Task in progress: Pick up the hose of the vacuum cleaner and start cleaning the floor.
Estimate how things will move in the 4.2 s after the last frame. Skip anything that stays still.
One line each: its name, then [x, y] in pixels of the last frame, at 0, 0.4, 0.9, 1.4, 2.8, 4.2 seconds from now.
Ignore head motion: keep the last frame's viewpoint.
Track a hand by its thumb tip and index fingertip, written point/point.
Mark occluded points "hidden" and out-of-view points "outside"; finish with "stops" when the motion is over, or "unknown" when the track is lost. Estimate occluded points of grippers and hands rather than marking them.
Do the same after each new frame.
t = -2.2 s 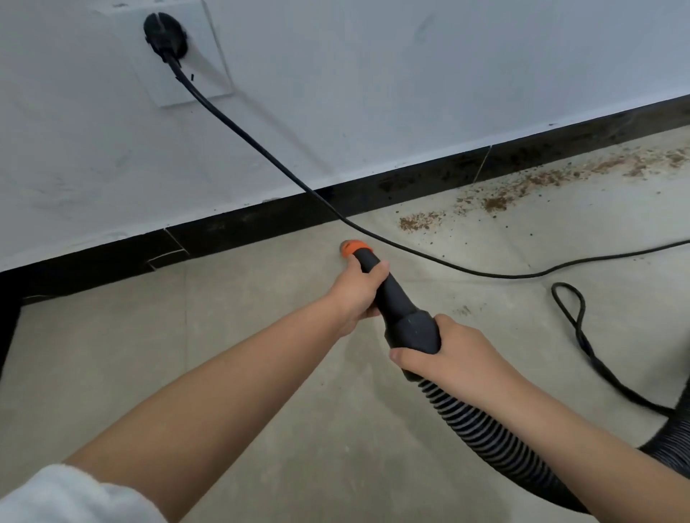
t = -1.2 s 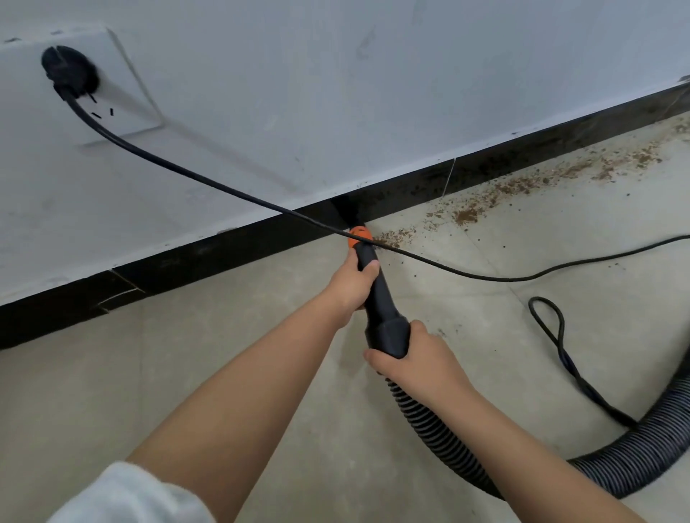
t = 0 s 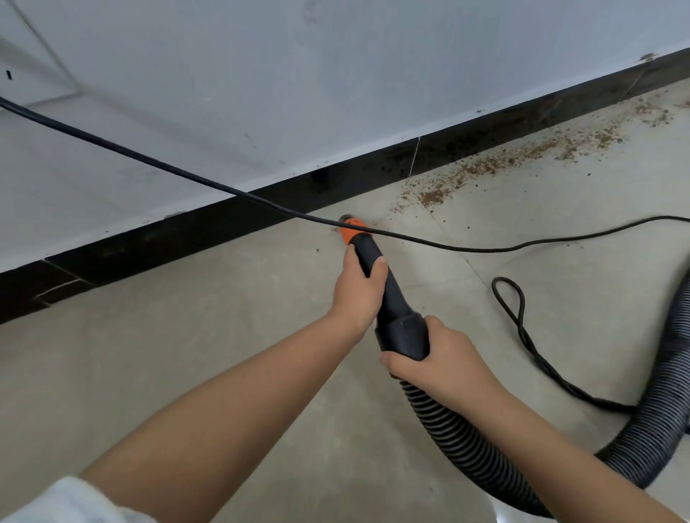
black ribbed vacuum hose with orange-tipped handle: [401, 329] [391, 352] [379, 310] [332, 322] [389, 337] [357, 374]
left hand: [380, 252]/[358, 236] [363, 272]/[337, 254] [359, 244]/[343, 234] [290, 261]/[267, 254] [363, 264]/[337, 253] [296, 313]/[249, 311]
right hand: [378, 351]/[404, 331] [365, 380]/[398, 356] [356, 336]/[379, 317] [311, 354]/[332, 328] [367, 365]/[394, 345] [331, 426]/[342, 380]

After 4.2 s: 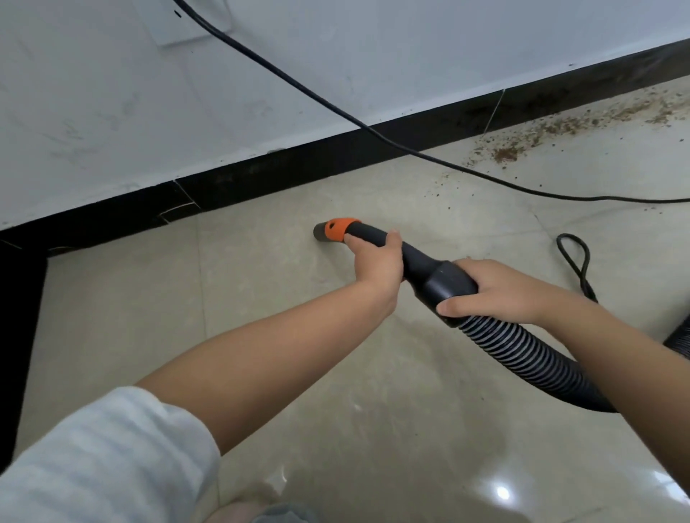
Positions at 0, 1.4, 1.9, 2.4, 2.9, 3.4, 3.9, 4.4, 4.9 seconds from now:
black ribbed vacuum hose with orange-tipped handle: [442, 284] [512, 301] [511, 294] [517, 289] [522, 296] [545, 282] [527, 240] [543, 246] [485, 260]
left hand: [390, 232]/[344, 232] [482, 231]/[461, 218] [491, 224]/[467, 211] [498, 218]/[479, 204] [502, 228]/[475, 211] [528, 212]/[501, 198] [513, 180]/[500, 176] [530, 183]/[512, 182] [456, 199]/[428, 187]
right hand: [428, 310]/[429, 288] [491, 315]/[528, 309] [491, 307]/[527, 300] [499, 300]/[533, 292] [502, 310]/[535, 300] [526, 292]/[554, 284] [514, 251]/[535, 241] [527, 258]/[549, 247] [470, 278]/[496, 261]

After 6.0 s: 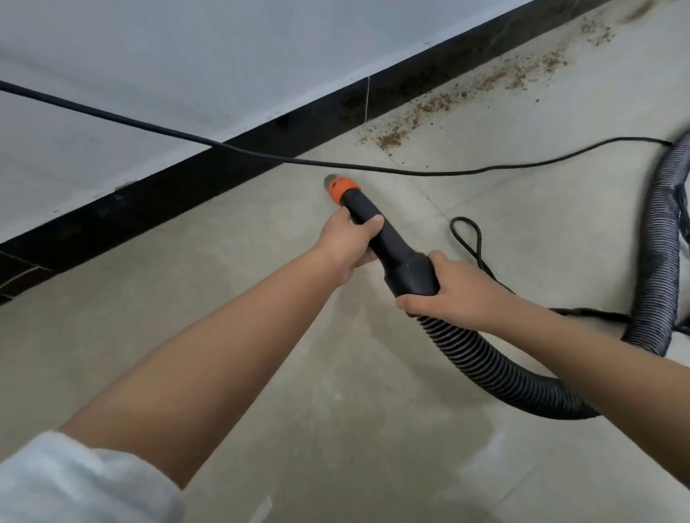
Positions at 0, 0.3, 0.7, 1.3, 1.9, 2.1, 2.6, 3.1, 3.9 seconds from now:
black ribbed vacuum hose with orange-tipped handle: [410, 274] [467, 360] [540, 442] [575, 364] [436, 320] [401, 328] [531, 377] [456, 266] [507, 254]
left hand: [378, 218]/[373, 211] [435, 287]/[409, 271] [487, 322]/[449, 325] [482, 274]/[487, 285] [376, 242]/[374, 252] [348, 250]/[346, 261] [495, 247]/[460, 245] [459, 172]/[438, 181] [495, 174]/[472, 190]
right hand: [389, 297]/[418, 273] [451, 400]/[466, 369] [546, 507]/[536, 446] [578, 432]/[563, 397] [429, 360]/[438, 346] [395, 370]/[408, 335] [507, 421]/[532, 376] [445, 288]/[473, 267] [503, 265]/[523, 248]

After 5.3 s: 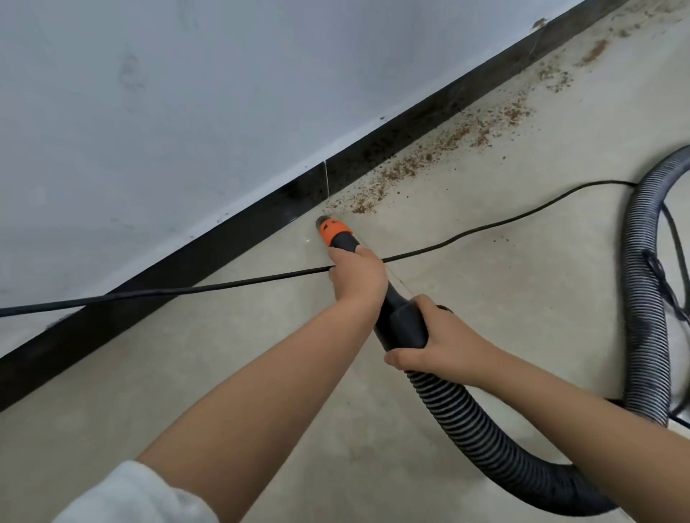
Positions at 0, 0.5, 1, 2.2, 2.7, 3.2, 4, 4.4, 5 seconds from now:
black ribbed vacuum hose with orange-tipped handle: [401, 324] [383, 302] [385, 295] [408, 293] [418, 284] [446, 291] [413, 268] [424, 253] [454, 266]
left hand: [353, 246]/[341, 251] [349, 228]/[340, 240] [361, 227]/[354, 237] [387, 222]/[380, 236] [391, 212]/[390, 238] [425, 222]/[414, 225] [401, 209]/[388, 219] [413, 191]/[392, 196] [430, 202]/[398, 191]
right hand: [378, 354]/[398, 319] [366, 332]/[388, 298] [368, 323]/[389, 291] [392, 318]/[411, 287] [400, 308]/[422, 277] [430, 315]/[451, 287] [404, 292]/[424, 266] [407, 269]/[431, 247] [431, 278]/[454, 254]

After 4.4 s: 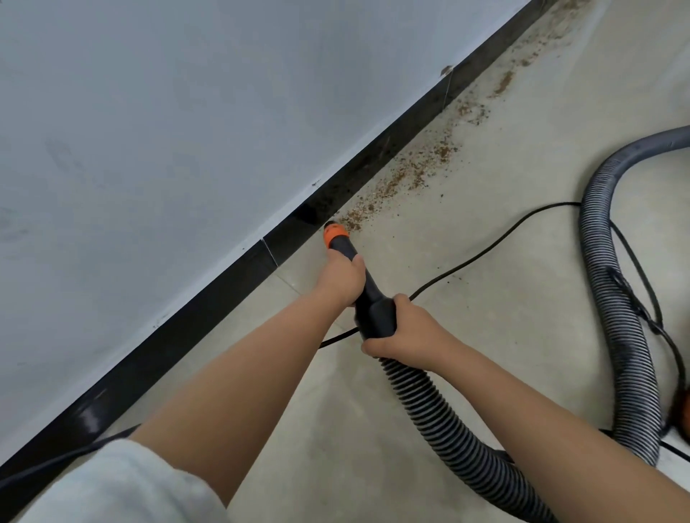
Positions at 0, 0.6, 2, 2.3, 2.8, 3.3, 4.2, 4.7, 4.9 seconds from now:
black ribbed vacuum hose with orange-tipped handle: [375, 317] [406, 328] [390, 361] [385, 392] [381, 353] [464, 393] [425, 326] [417, 363] [456, 374]
left hand: [354, 255]/[338, 260] [373, 263]/[342, 254] [345, 289]/[316, 286] [334, 313]/[300, 309] [354, 277]/[328, 270] [453, 297]/[420, 276] [420, 253]/[394, 247] [409, 264]/[390, 261] [457, 227]/[401, 205]
right hand: [357, 344]/[379, 312] [379, 353]/[400, 320] [378, 399]/[388, 354] [373, 437]/[383, 386] [363, 385]/[384, 345] [436, 415]/[469, 383] [405, 349]/[433, 327] [420, 413]/[427, 388] [565, 429]/[566, 417]

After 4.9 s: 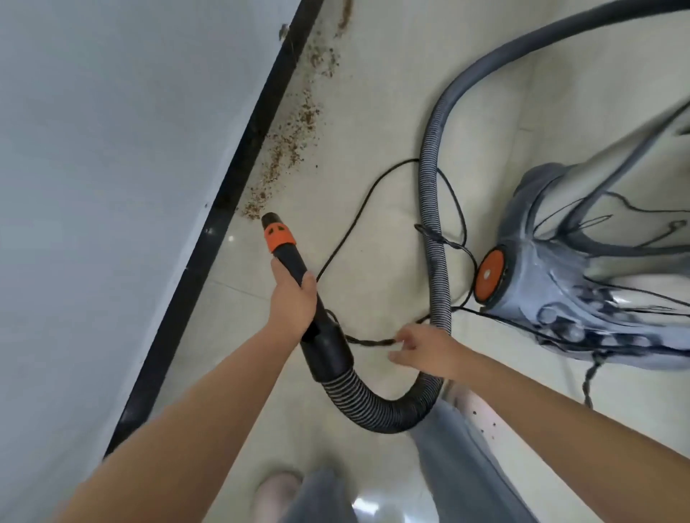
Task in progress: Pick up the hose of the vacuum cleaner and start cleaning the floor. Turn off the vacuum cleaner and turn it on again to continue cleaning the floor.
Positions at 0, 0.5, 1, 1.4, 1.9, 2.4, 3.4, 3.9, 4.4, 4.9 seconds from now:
black ribbed vacuum hose with orange-tipped handle: [326, 349] [571, 309] hidden hidden hidden hidden hidden hidden outside outside
grey canister vacuum cleaner with orange knobs: [604, 264] [604, 264] [604, 264] [604, 264] outside outside outside hidden outside outside
left hand: [307, 268]/[274, 251] outside unknown
right hand: [382, 353]/[391, 339] outside unknown

